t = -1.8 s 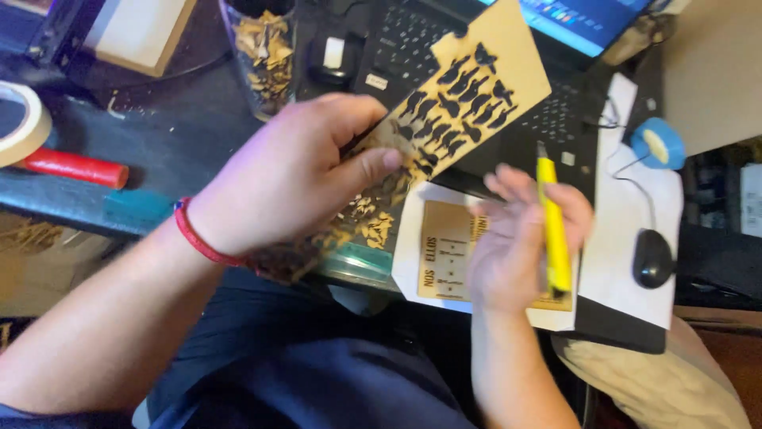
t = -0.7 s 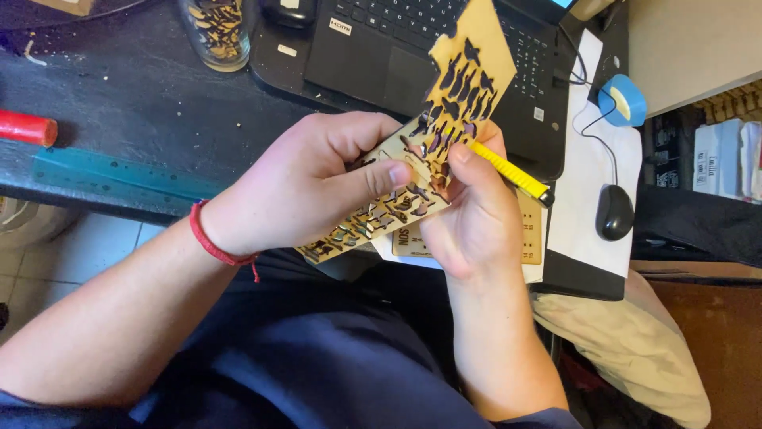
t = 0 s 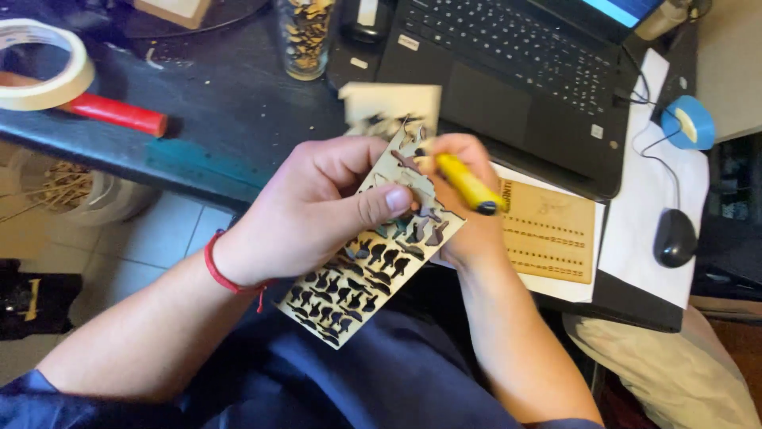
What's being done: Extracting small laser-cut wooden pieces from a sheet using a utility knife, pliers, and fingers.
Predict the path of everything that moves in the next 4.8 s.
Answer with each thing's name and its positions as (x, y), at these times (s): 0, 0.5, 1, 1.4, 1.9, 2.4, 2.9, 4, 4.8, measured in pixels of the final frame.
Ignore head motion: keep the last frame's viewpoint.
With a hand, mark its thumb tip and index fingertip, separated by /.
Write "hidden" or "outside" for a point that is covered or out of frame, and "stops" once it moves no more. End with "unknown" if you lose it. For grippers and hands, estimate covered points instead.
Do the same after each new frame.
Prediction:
yellow utility knife: (462, 179) (451, 171) (514, 259) (512, 275) (487, 271) (475, 283) (481, 293) hidden (507, 278)
long laser-cut wooden sheet: (363, 256) (375, 256) (358, 276) (392, 281) (397, 296) (397, 308) (402, 316) (405, 321) (419, 313)
short jagged laser-cut sheet section: (391, 113) (370, 145) stops
left hand: (409, 199)/(415, 197) (400, 213)/(408, 213) (421, 197)/(414, 244) (449, 213)/(429, 249) (450, 231)/(412, 255) (456, 249)/(415, 263) (462, 255)/(423, 270) (465, 263)/(427, 274) (464, 263)/(427, 266)
right hand: (416, 173)/(435, 155) (426, 160)/(435, 139) (533, 307)/(504, 266) (506, 288)/(533, 234) (483, 277)/(477, 247) (454, 349)/(459, 247) (460, 354)/(470, 256) (460, 360)/(479, 266) (451, 343)/(476, 258)

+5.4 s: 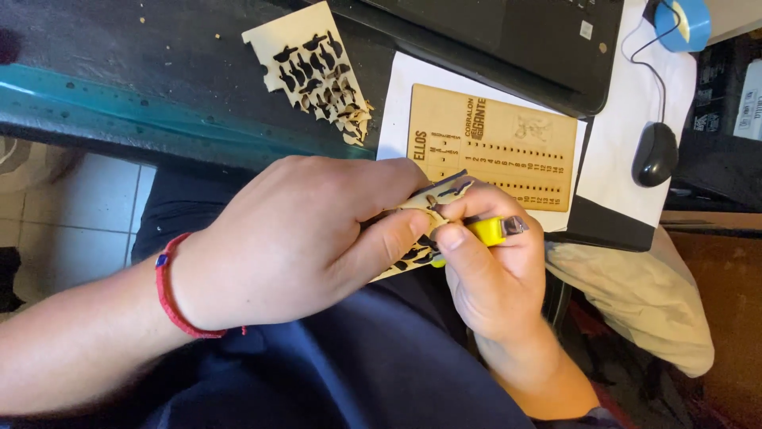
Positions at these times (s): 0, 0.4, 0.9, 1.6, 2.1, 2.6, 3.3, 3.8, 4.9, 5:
yellow utility knife: (486, 232) (481, 237) (466, 230) (343, 130) (298, 111) (304, 105) (292, 108) (291, 112) (294, 119) (292, 119)
long laser-cut wooden sheet: (407, 253) (362, 267) (337, 264) (185, 136) (107, 123) (103, 125) (107, 124) stops
left hand: (418, 218)/(383, 226) (417, 218)/(368, 233) (407, 200)/(358, 225) (239, 82)/(216, 66) (267, 142)/(226, 78) (264, 146)/(221, 82) (262, 146)/(222, 77) (262, 146)/(227, 70) stops
right hand: (448, 229)/(448, 218) (448, 234)/(444, 221) (476, 242)/(445, 193) (347, 147)/(322, 93) (296, 121)/(267, 88) (305, 111)/(266, 91) (310, 116)/(267, 94) (304, 121)/(267, 95) (315, 131)/(277, 97) (314, 131)/(275, 96)

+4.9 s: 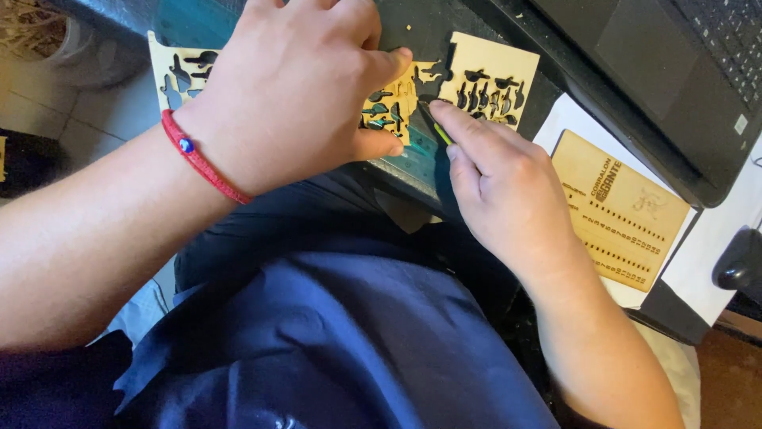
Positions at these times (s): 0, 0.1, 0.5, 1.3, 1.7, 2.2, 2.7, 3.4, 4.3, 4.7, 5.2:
yellow utility knife: (443, 133) (440, 132) (440, 130) (514, 125) (476, 129) (530, 150) (559, 171) (678, 316) (707, 336) (714, 350) (620, 280)
long laser-cut wooden sheet: (283, 95) (282, 96) (284, 96) (284, 101) (367, 101) (425, 125) (425, 127) (285, 11) stops
tiny wooden cutout piece: hidden hidden hidden hidden hidden (487, 127) (526, 135) (612, 246) (627, 305) (651, 332) (637, 292)
left hand: (397, 151)/(397, 59) (396, 151)/(397, 59) (397, 151)/(399, 59) (390, 164)/(394, 61) (415, 166)/(438, 67) (475, 182)/(502, 90) (475, 185)/(515, 83) (577, 228)/(571, 171) (611, 308)/(588, 332) (672, 353)/(634, 341) (631, 296)/(585, 308)
right hand: (459, 152)/(436, 106) (457, 151)/(433, 105) (454, 150)/(430, 102) (507, 137)/(526, 76) (448, 135)/(451, 130) (488, 140)/(502, 141) (527, 145)/(537, 145) (611, 239)/(651, 255) (647, 300)/(619, 282) (626, 334)/(653, 318) (612, 317)/(612, 199)

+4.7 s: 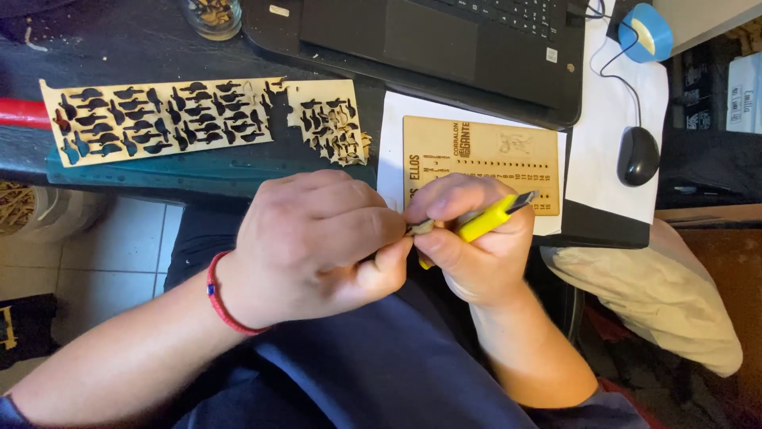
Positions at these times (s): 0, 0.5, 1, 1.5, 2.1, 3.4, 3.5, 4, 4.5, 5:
yellow utility knife: (481, 224) (444, 207) (434, 323) (469, 317) (436, 311) (434, 304) stops
tiny wooden cutout piece: (420, 228) (398, 204) (386, 265) (409, 294) (439, 306) (427, 317) stops
left hand: (408, 232)/(398, 237) (388, 208)/(378, 231) (374, 269)/(374, 278) (393, 298)/(396, 309) (425, 307)/(428, 315) (412, 323)/(413, 327) (412, 321)/(411, 327) (413, 322)/(410, 328) (411, 322)/(405, 328) (413, 323)/(405, 332)
right hand: (421, 238)/(439, 220) (443, 235)/(417, 152) (440, 337)/(431, 277) (470, 345)/(452, 315) (451, 293)/(431, 276) (430, 332)/(415, 305) (429, 332)/(414, 304) (429, 332)/(413, 303) (428, 328)/(412, 306) (425, 330)/(415, 298)

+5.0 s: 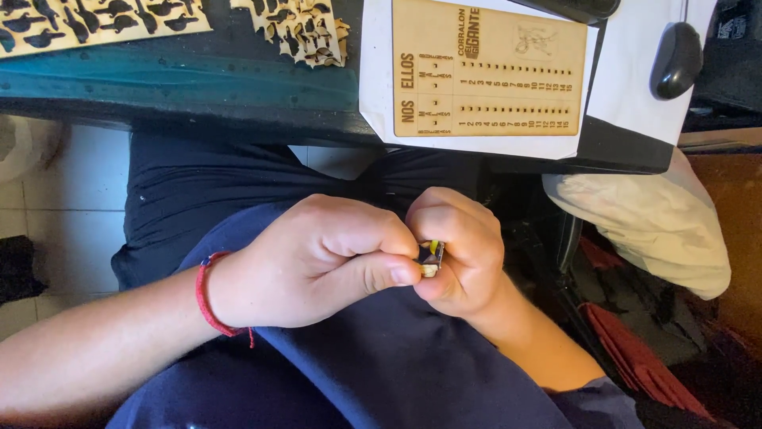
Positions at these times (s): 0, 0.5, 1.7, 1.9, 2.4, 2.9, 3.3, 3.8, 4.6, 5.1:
yellow utility knife: (435, 249) (433, 250) (441, 243) (434, 252) (439, 240) (433, 236) (429, 205) (436, 181) (509, 192) (516, 208)
short jagged laser-cut sheet section: (292, 18) (292, 18) (292, 18) (292, 18) (292, 18) (292, 18) (292, 18) (292, 18) outside (419, 84)
tiny wooden cutout piece: (429, 269) (427, 269) (430, 265) (432, 269) (431, 265) (397, 224) (371, 199) (384, 172) (457, 177) (466, 193)
left hand: (412, 274)/(402, 282) (411, 275)/(403, 282) (411, 271)/(406, 277) (414, 275)/(409, 282) (411, 269)/(410, 275) (385, 233)/(381, 221) (372, 192)/(367, 187) (366, 153)/(372, 151) outside (389, 87)/(408, 72)
right hand: (426, 283)/(412, 240) (426, 283)/(408, 238) (433, 287)/(410, 217) (434, 292)/(406, 233) (434, 285)/(404, 218) (395, 235)/(398, 228) (384, 194)/(406, 213) (396, 169)/(394, 172) (468, 178)/(468, 172) (478, 193)/(476, 186)

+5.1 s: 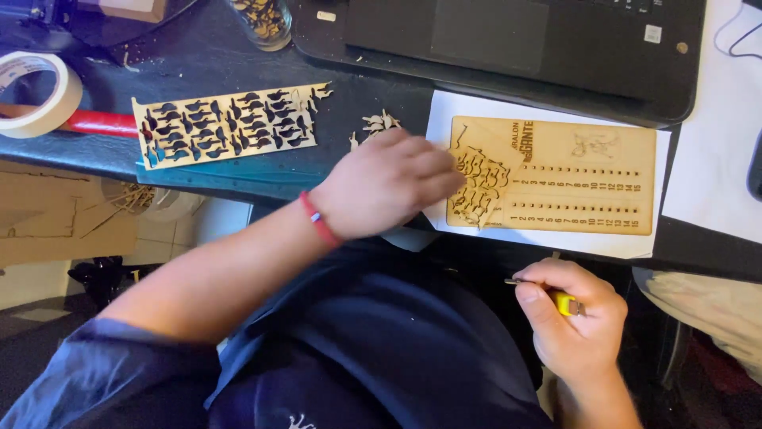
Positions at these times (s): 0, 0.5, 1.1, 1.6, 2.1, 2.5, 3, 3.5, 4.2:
yellow utility knife: (564, 304) (549, 303) outside (480, 96) (480, 174) (480, 177) (479, 179) (480, 178) (472, 183)
tiny wooden cutout piece: (512, 281) (496, 283) hidden hidden hidden hidden hidden hidden hidden
bunch of small wooden cutouts: (379, 125) (397, 124) hidden hidden hidden hidden outside outside outside
left hand: (439, 186)/(457, 175) (412, 138)/(396, 110) (403, 122)/(401, 110) (412, 122)/(408, 110) (425, 118)/(394, 112) outside outside outside outside
right hand: (524, 283)/(523, 276) (509, 281)/(507, 278) outside (438, 83)/(427, 48) (467, 176)/(468, 147) (470, 179)/(468, 151) (473, 182)/(469, 153) (474, 182)/(470, 153) (469, 178)/(465, 157)

